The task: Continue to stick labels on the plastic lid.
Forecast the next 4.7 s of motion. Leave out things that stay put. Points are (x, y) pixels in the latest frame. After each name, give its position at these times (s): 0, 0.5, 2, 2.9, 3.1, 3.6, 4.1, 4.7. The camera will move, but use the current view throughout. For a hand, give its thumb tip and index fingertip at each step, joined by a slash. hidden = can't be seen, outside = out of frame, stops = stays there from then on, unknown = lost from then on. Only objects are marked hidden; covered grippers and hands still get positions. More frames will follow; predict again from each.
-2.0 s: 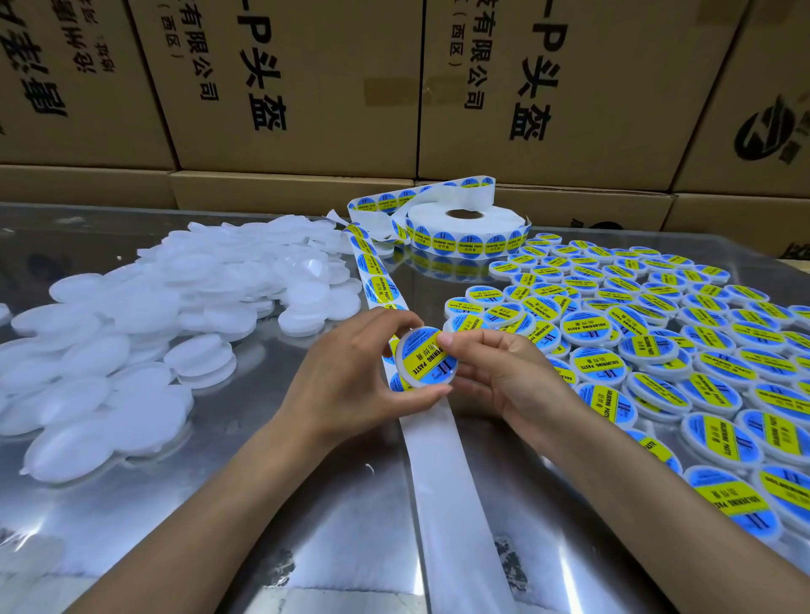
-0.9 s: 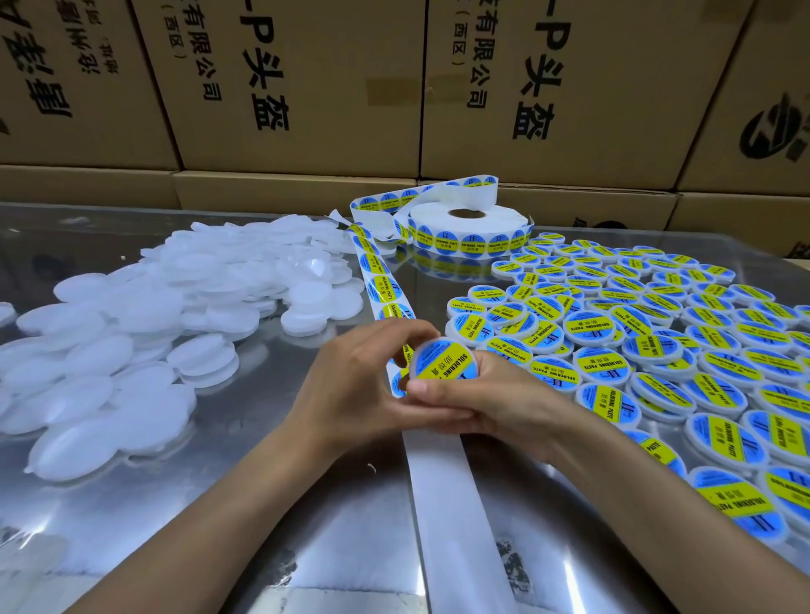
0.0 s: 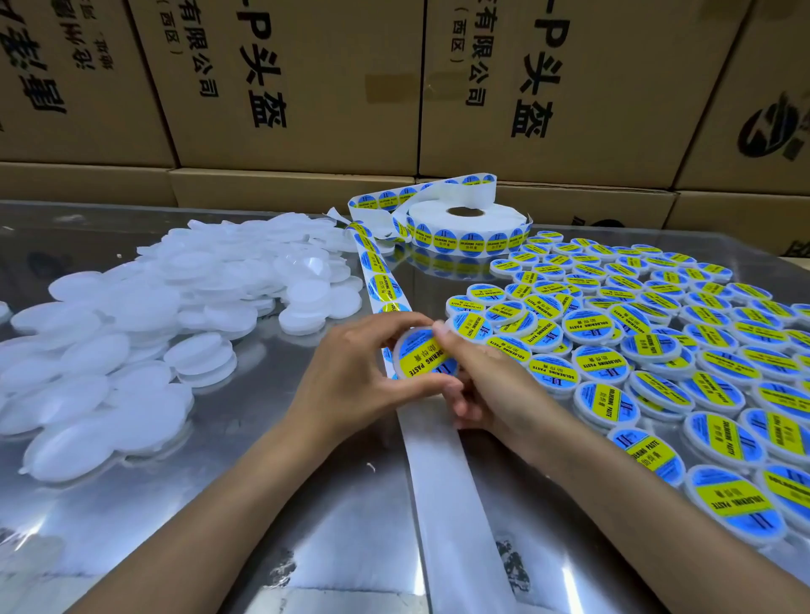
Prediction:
white plastic lid with blue-yellow label: (427, 356) (528, 318) (537, 334) stops
white plastic lid: hidden hidden (364, 355) (371, 360) (375, 338) (409, 325) (428, 333) (436, 338)
round blue-yellow label: hidden (413, 380) (426, 401) (481, 411) (468, 390) (433, 337) stops
white backing strip of labels: (429, 430) (429, 430) (439, 439) (445, 429) stops
left hand: (461, 385)/(435, 325) (378, 334)/(344, 296) (384, 366)/(378, 336) (396, 365)/(389, 345) (384, 322)/(373, 357) (405, 320)/(426, 327) (410, 324)/(436, 329) (422, 331)/(444, 338)
right hand: (433, 318)/(431, 382) (513, 321)/(544, 307) (417, 419)/(408, 372) (437, 340)/(447, 400) (448, 319)/(442, 378) (451, 330)/(431, 328) (453, 329)/(435, 332) (447, 327)/(443, 333)

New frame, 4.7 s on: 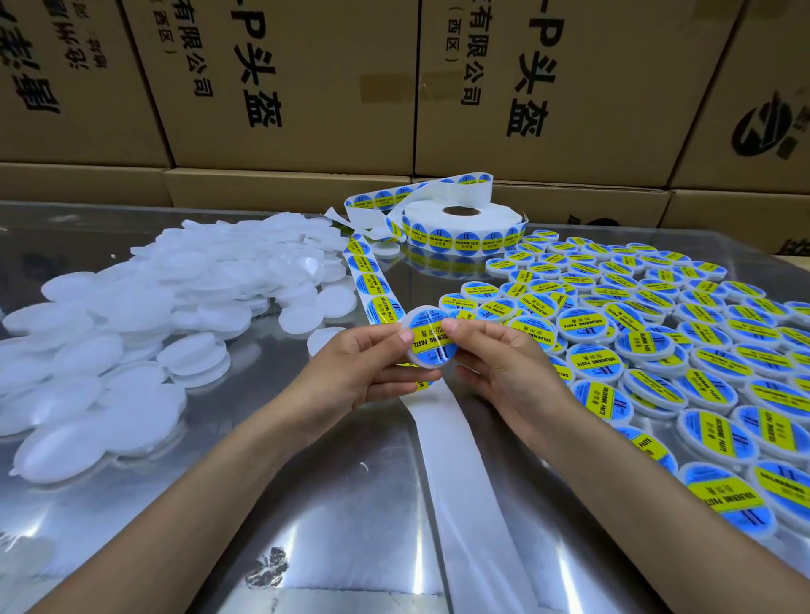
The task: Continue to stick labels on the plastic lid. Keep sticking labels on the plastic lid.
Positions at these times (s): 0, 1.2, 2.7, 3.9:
white plastic lid: (428, 337) (458, 345) (524, 334) (535, 347)
round blue-yellow label: (430, 338) (458, 345) (524, 333) (535, 345)
white backing strip of labels: (443, 430) (443, 430) (443, 430) (426, 430)
left hand: (415, 330)/(437, 337) (427, 347)/(465, 352) (384, 334)/(391, 346) (424, 403)/(420, 337)
right hand: (441, 326)/(436, 332) (439, 305)/(457, 350) (527, 325)/(512, 327) (414, 387)/(408, 349)

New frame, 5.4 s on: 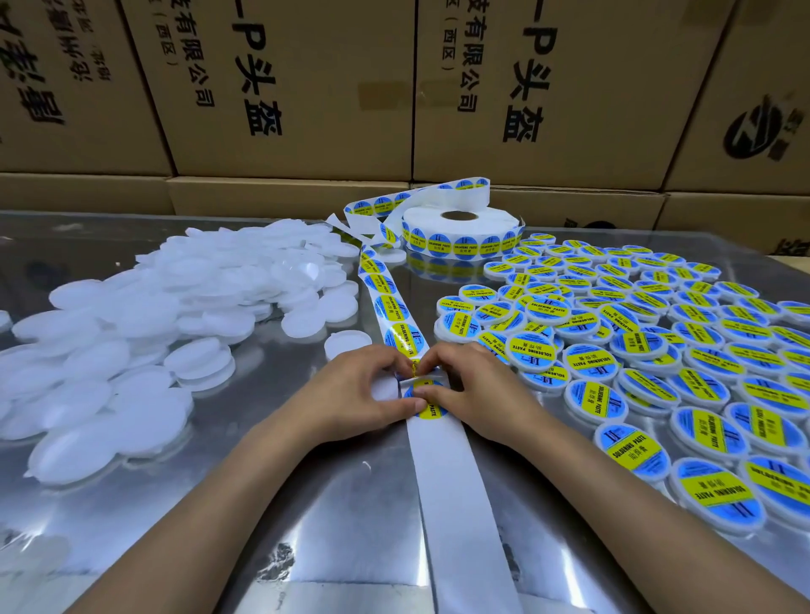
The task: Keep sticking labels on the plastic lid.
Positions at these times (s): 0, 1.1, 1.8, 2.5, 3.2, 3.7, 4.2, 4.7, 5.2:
white plastic lid: (385, 384) hidden hidden (355, 350) (369, 337) (411, 346) (421, 349) (423, 350) (428, 354)
round blue-yellow label: (428, 399) (431, 391) (436, 395) (445, 344) (443, 326) (424, 347) (424, 349) stops
left hand: (423, 400)/(414, 379) (410, 366)/(412, 377) (434, 390)/(430, 387) (400, 398)/(379, 333) (393, 365)/(379, 297) (427, 374)/(420, 288) (434, 379)/(421, 290) (444, 380)/(421, 284) (448, 390)/(425, 284)
right hand: (412, 387)/(416, 373) (421, 380)/(427, 373) (425, 383)/(426, 377) (458, 305)/(446, 332) (460, 316)/(450, 312) (435, 327)/(424, 330) (437, 328)/(426, 328) (434, 332)/(432, 329) (404, 358)/(407, 332)

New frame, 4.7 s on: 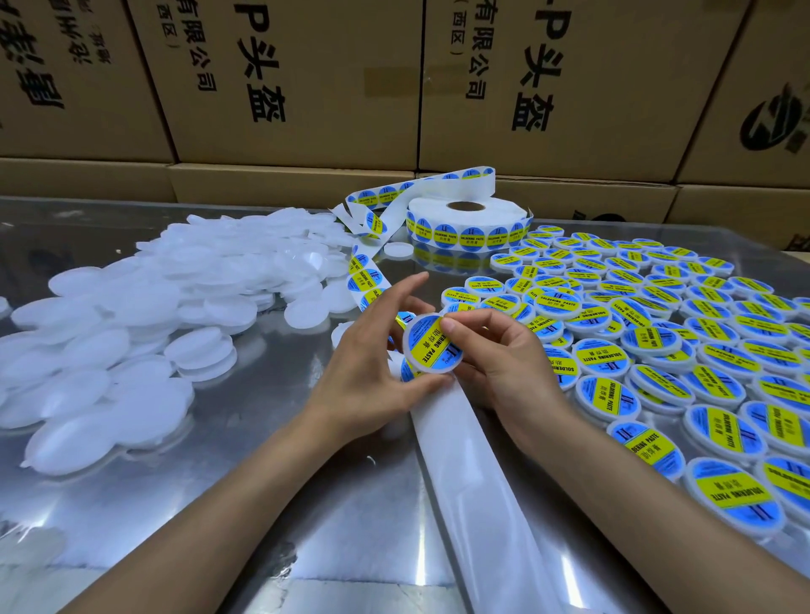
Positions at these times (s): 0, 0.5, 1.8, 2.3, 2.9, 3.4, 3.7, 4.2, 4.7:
white plastic lid: (432, 343) (437, 347) (537, 319) (533, 325) (533, 325) (533, 325) (533, 325) hidden hidden
round blue-yellow label: (433, 343) (437, 347) (537, 316) (533, 322) (533, 322) (533, 322) (533, 322) hidden hidden
round blue-yellow label: (425, 348) (425, 348) (425, 348) (435, 403) (434, 390) (433, 389) (450, 389) (497, 360) (462, 301)
round blue-yellow label: hidden hidden (401, 358) (420, 368) stops
white backing strip of labels: (448, 428) (448, 428) (433, 429) (457, 442) (444, 435) (442, 434) (451, 434) (460, 434) (433, 431)
left hand: (451, 374)/(429, 274) (456, 384)/(433, 274) (440, 390)/(413, 342) (446, 424)/(432, 344) (435, 408)/(440, 364) (438, 411)/(446, 375) (440, 402)/(440, 368) (442, 407)/(442, 367) (387, 377)/(393, 370)
right hand: (441, 324)/(440, 322) (411, 351)/(414, 325) (517, 309)/(525, 324) (443, 377)/(433, 353) (429, 388)/(426, 369) (427, 375)/(430, 368) (432, 336)/(450, 361) (492, 277)/(451, 340) (475, 294)/(471, 299)

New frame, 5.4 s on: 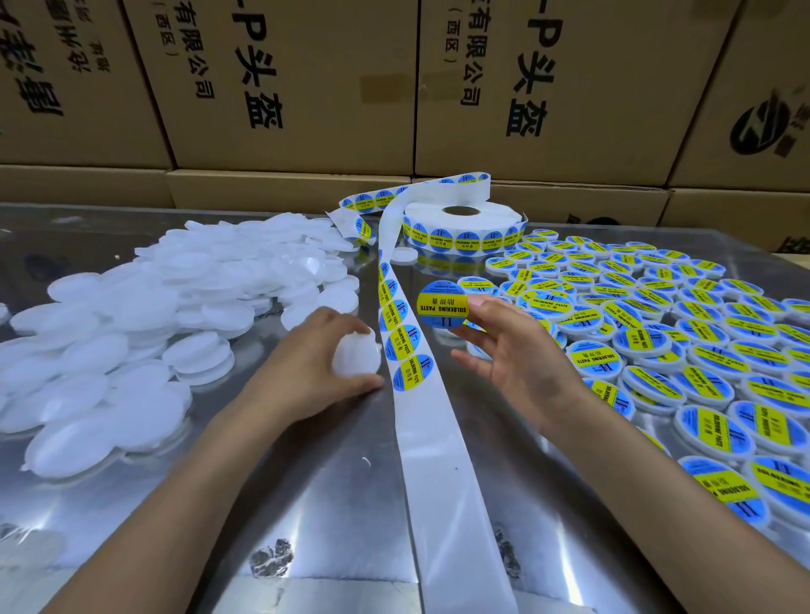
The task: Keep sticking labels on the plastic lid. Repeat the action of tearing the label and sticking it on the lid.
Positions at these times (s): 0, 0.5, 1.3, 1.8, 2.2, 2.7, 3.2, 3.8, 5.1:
white plastic lid: (357, 356) (387, 326) (409, 342) (410, 343) (422, 345) (435, 353) (412, 342) (524, 324) (524, 327)
white plastic lid: (349, 338) (349, 338) (349, 338) (349, 338) (349, 338) (349, 338) (354, 339) (358, 341) (308, 373)
round blue-yellow label: (443, 304) (431, 316) (413, 341) (411, 343) (422, 345) (435, 353) (412, 342) (524, 322) (523, 325)
round blue-yellow label: (413, 371) (413, 371) (413, 371) (413, 371) (413, 371) (413, 371) (413, 371) (413, 371) (412, 397)
left hand: (382, 380)/(371, 332) (417, 352)/(401, 290) (438, 370)/(407, 273) (445, 369)/(406, 262) (459, 383)/(418, 263) (454, 384)/(433, 268) (445, 378)/(408, 264) (372, 352)/(361, 351) (423, 424)/(426, 357)
right hand: (465, 301)/(461, 299) (451, 311)/(434, 307) (428, 325)/(424, 331) (421, 332)/(425, 329) (405, 344)/(419, 296) (415, 320)/(400, 359) (425, 324)/(438, 359) (493, 316)/(533, 305) (411, 405)/(401, 363)

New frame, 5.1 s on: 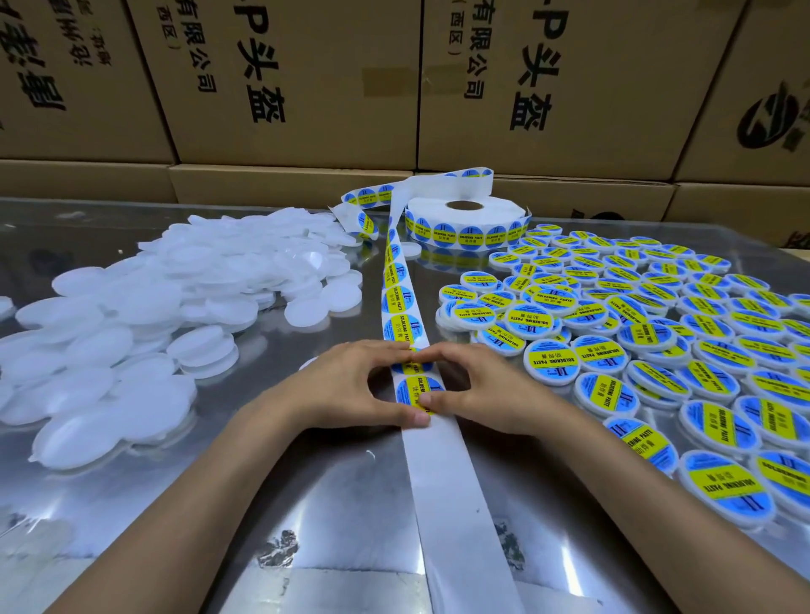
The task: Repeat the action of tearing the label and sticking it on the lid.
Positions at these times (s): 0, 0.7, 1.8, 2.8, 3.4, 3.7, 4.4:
white plastic lid: (313, 367) (313, 367) (313, 367) (389, 324) (427, 342) stops
round blue-yellow label: (418, 390) (423, 387) (427, 351) (445, 327) (435, 341) (434, 343) (427, 340)
left hand: (428, 418)/(431, 351) (428, 411)/(439, 376) (392, 396)/(374, 329) (406, 352)/(390, 296) (446, 371)/(430, 307) stops
right hand: (415, 399)/(405, 357) (416, 389)/(414, 377) (437, 326)/(431, 335) (452, 314)/(438, 313) (441, 326)/(434, 337) (433, 326)/(433, 336) (421, 336)/(448, 260)

